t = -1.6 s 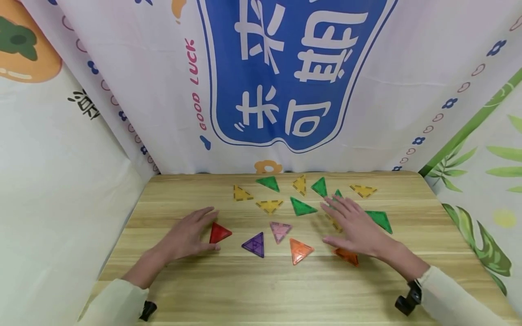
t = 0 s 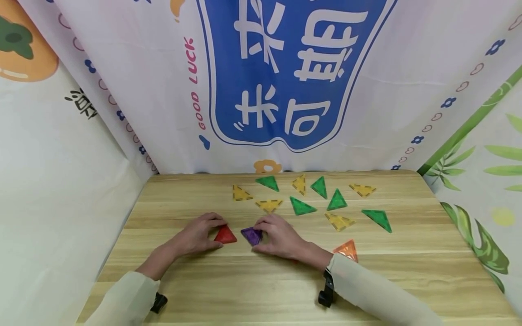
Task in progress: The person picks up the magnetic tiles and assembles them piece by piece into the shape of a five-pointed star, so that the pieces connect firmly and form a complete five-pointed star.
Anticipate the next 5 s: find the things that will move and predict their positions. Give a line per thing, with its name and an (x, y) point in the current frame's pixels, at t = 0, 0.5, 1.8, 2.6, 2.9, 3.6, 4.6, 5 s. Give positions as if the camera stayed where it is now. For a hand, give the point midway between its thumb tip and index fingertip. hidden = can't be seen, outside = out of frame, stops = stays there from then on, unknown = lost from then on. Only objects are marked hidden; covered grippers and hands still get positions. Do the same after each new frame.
red triangle tile: (225, 236) (232, 238) (242, 243) (246, 245) (246, 245) (251, 251) stops
pink triangle tile: (281, 230) (281, 230) (272, 229) (265, 227) stops
orange triangle tile: (298, 252) (298, 252) (298, 252) (298, 252) (297, 248) (290, 242) (277, 235) (277, 234)
left hand: (218, 234) (226, 235) (237, 236) (245, 236) (246, 237) (249, 243) (258, 242) (257, 242)
right hand: (246, 240) (239, 236) (260, 232) (265, 237) (279, 251) (277, 241) (299, 241) (328, 250)

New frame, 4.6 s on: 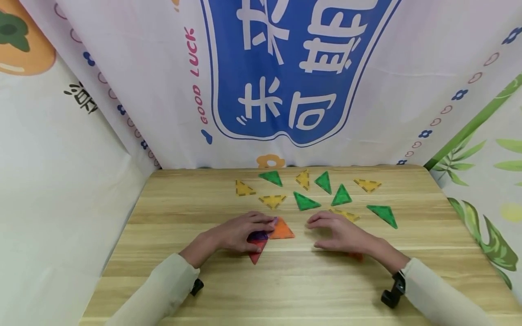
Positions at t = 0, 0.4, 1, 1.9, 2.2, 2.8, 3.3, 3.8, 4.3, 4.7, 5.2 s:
red triangle tile: (256, 250) (255, 250) (254, 249) (254, 248) (254, 248) (253, 248) (235, 247) (208, 244) (184, 244) (173, 245) (173, 244)
purple triangle tile: (259, 235) (258, 235) (256, 234) (256, 234) (255, 234) (253, 233) (237, 232) (212, 230) (188, 229) (177, 229) (177, 222)
pink triangle tile: (272, 223) (271, 222) (269, 221) (270, 220) (269, 221) (264, 223) (249, 223) (225, 221) (201, 221) (192, 221) (193, 221)
orange triangle tile: (281, 231) (281, 230) (278, 229) (279, 229) (277, 229) (277, 230) (261, 231) (236, 228) (212, 229) (201, 228) (205, 229)
orange triangle tile: (357, 255) (352, 245) (353, 248) (290, 248) (282, 245) (281, 246) (263, 246) (236, 243) (211, 243) (200, 242) (201, 242)
left hand: (261, 238) (261, 238) (259, 236) (258, 236) (257, 235) (246, 235) (230, 232) (206, 230) (184, 231) (174, 230) (187, 217)
right hand: (303, 237) (332, 245) (347, 252) (284, 253) (275, 250) (277, 236) (260, 238) (234, 236) (210, 235) (199, 235) (212, 233)

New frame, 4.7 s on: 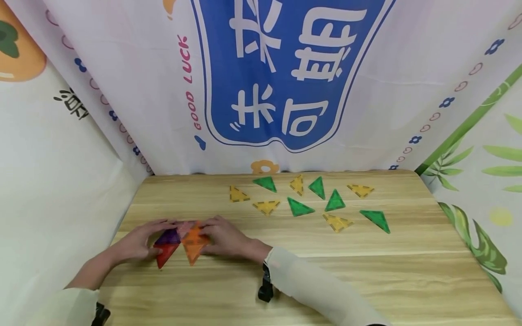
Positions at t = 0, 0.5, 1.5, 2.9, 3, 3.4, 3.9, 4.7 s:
yellow triangle tile: (237, 195) (237, 195) (237, 195) (234, 208) (236, 212) (239, 220) stops
yellow triangle tile: (266, 207) (266, 207) (266, 207) (264, 215) (263, 217) (258, 221) (255, 222) (248, 219)
left hand: (166, 237) (180, 224) (222, 200) (228, 203) (229, 207) (232, 216) (232, 217) (228, 211)
right hand: (192, 242) (205, 240) (262, 211) (261, 214) (260, 216) (255, 219) (248, 219) (246, 219)

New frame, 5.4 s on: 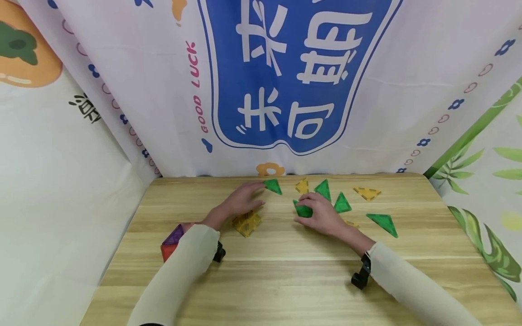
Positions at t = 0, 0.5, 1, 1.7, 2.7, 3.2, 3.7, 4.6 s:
green triangle tile: (273, 186) (275, 185) (274, 189) (274, 192) (272, 202) stops
green triangle tile: (303, 210) (303, 211) (302, 211) (301, 211) (280, 214) (277, 211) stops
left hand: (258, 193) (264, 193) (264, 198) (264, 194) (262, 206) (263, 206) (268, 206) (318, 218)
right hand: (288, 213) (291, 216) (291, 215) (294, 215) (276, 217) (274, 216) (286, 216) (356, 220)

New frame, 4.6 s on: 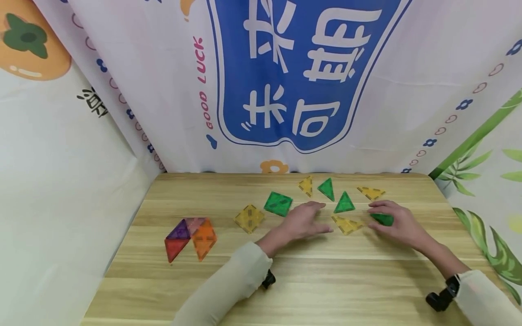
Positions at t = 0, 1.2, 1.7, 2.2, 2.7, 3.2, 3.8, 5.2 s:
yellow triangle tile: (347, 225) (346, 224) (346, 225) (347, 227) (357, 253) (360, 264) (361, 270) (360, 270)
green triangle tile: (383, 218) (385, 221) (386, 221) (386, 223) (380, 235) (375, 254) (373, 265) (373, 265)
left hand: (321, 216) (333, 227) (332, 227) (333, 229) (345, 246) (349, 257) (349, 261) (341, 224)
right hand: (360, 219) (378, 224) (378, 224) (379, 226) (374, 237) (366, 257) (365, 265) (364, 197)

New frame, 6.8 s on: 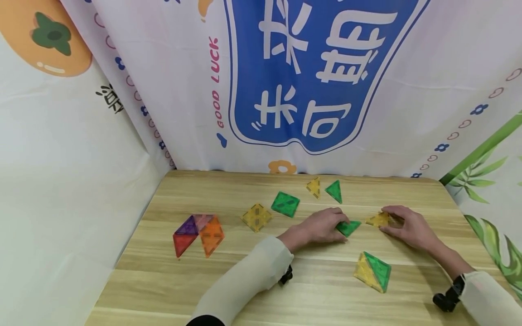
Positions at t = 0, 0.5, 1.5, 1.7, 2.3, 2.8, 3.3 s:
yellow triangle tile: (379, 220) (380, 219) (381, 229) (379, 233) (376, 239) (369, 236) (370, 235)
right hand: (374, 219) (374, 219) (374, 228) (372, 231) (367, 237) (361, 236) (361, 233)

